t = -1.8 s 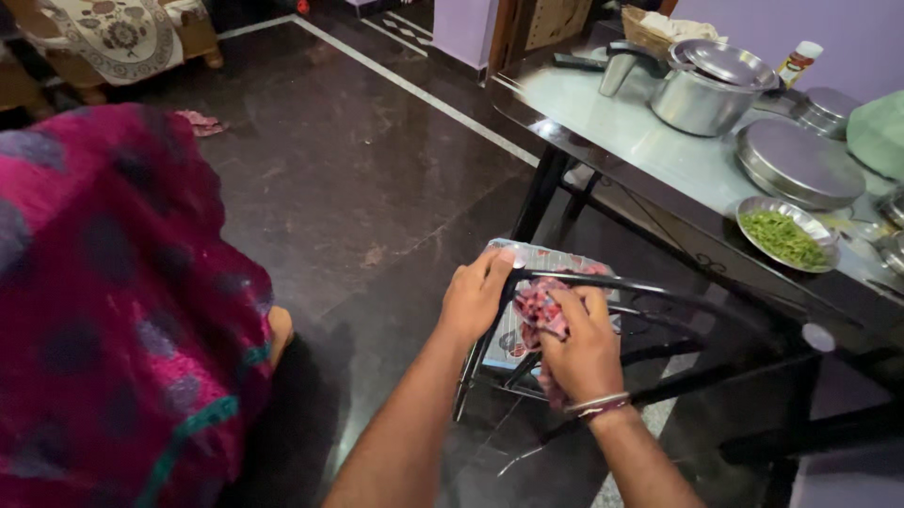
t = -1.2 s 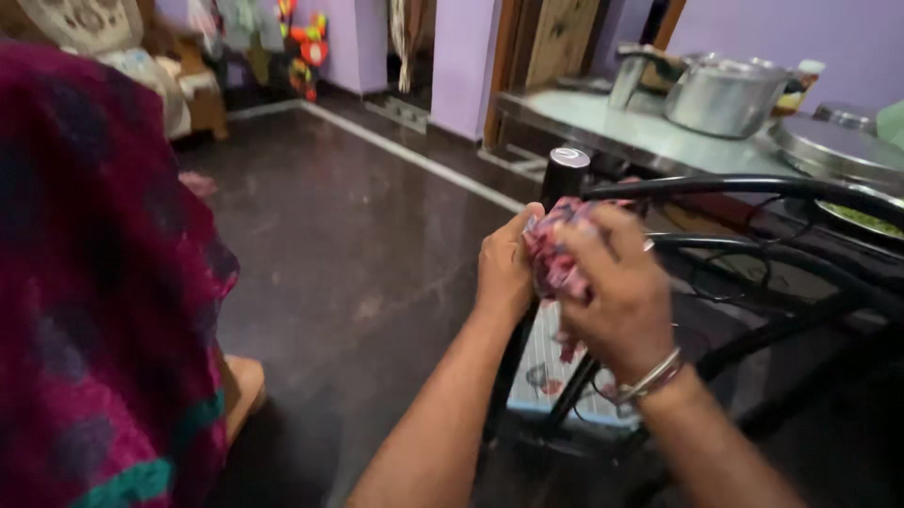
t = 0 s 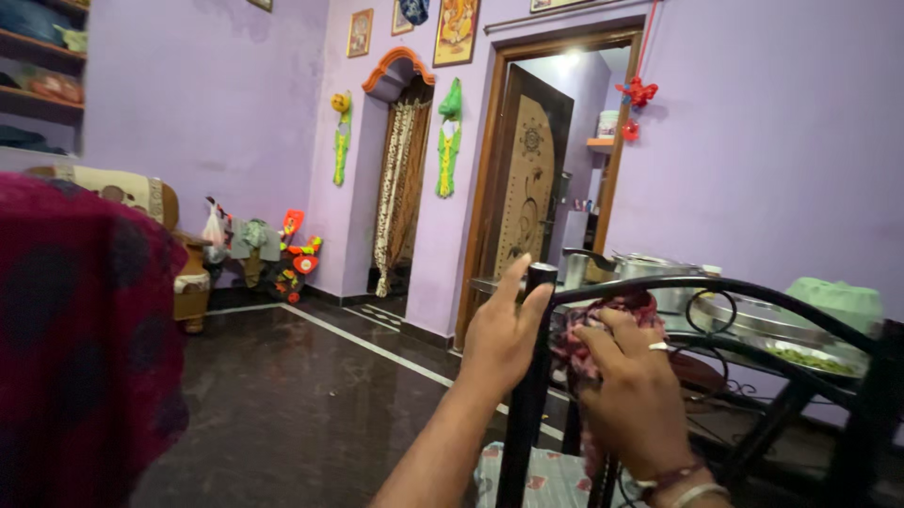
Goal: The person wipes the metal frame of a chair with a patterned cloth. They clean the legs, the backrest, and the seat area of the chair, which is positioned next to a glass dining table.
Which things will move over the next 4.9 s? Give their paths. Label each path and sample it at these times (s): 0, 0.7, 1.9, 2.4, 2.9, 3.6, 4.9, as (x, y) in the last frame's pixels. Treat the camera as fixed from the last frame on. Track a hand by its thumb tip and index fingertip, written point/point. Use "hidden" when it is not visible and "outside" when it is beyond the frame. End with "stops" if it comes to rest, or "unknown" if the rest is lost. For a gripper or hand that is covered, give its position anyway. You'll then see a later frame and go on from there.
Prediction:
pink and maroon patterned cloth: (600, 327) (636, 328) (723, 316) (733, 339) (719, 343) (781, 387) (704, 416)
left hand: (542, 288)/(522, 257) (562, 298)/(532, 253) (658, 338)/(625, 263) (659, 346)/(625, 267) (660, 351)/(624, 269) (660, 351)/(626, 273) (648, 345)/(623, 274)
right hand: (592, 379)/(580, 329) (626, 368)/(625, 325) (732, 329)/(748, 279) (751, 348)/(752, 325) (726, 357)/(731, 313) (782, 409)/(782, 364) (701, 436)/(704, 398)

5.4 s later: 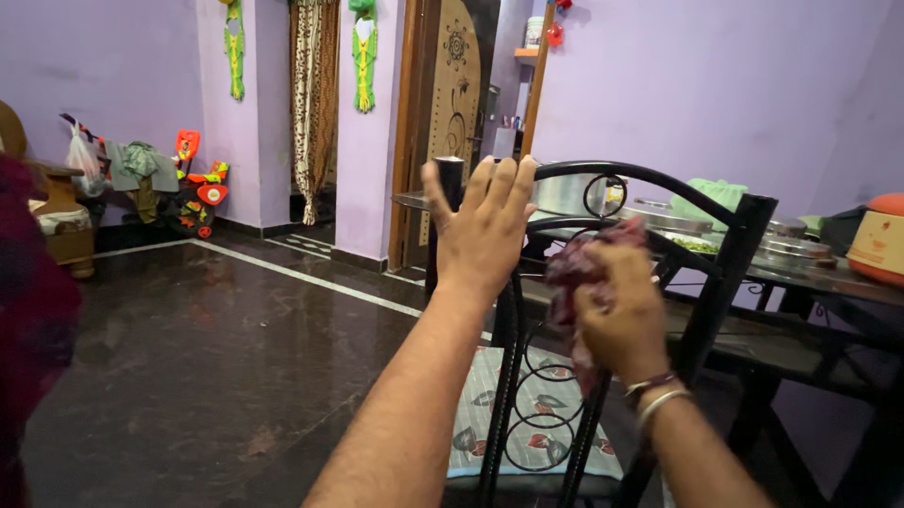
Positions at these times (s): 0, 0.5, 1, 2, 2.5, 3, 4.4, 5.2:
pink and maroon patterned cloth: (582, 279) (524, 276) (515, 288) (505, 446) (537, 433) (560, 311) (542, 357) (601, 278)
left hand: (530, 206)/(526, 160) (516, 219)/(516, 175) (512, 221)/(519, 182) (537, 241)/(507, 220) (527, 248)/(504, 210) (528, 279)/(522, 233) (506, 381)/(488, 327) (514, 377)/(489, 334)
right hand: (585, 286)/(591, 248) (522, 273)/(536, 232) (532, 271)/(523, 243) (495, 457)/(490, 443) (560, 420)/(573, 410) (537, 341)/(533, 316) (553, 362)/(557, 338) (617, 281)/(621, 252)

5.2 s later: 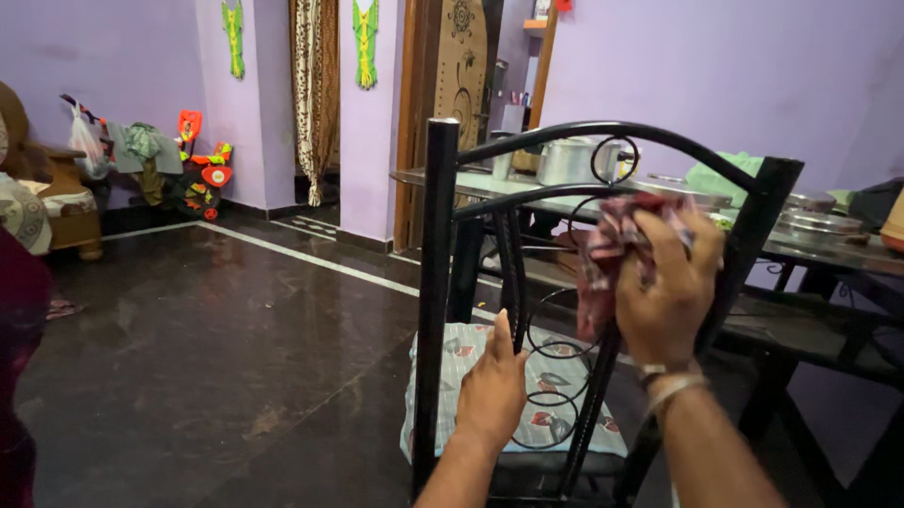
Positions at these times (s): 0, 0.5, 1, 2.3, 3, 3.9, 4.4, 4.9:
pink and maroon patterned cloth: (619, 247) (599, 296) (643, 273) (563, 431) (551, 389) (546, 423) (532, 435) (549, 447)
left hand: (524, 354)/(499, 311) (526, 354)/(501, 312) (525, 356)/(500, 315) (524, 345)/(499, 313) (521, 347)/(504, 318) (510, 393)/(498, 387) (505, 396)/(494, 389) (508, 404)/(495, 397)
right hand: (635, 250)/(641, 218) (606, 318)/(613, 295) (670, 280)/(667, 245) (569, 460)/(578, 431) (532, 429)/(535, 414) (557, 439)/(566, 415) (534, 478)/(528, 451) (566, 475)/(558, 439)

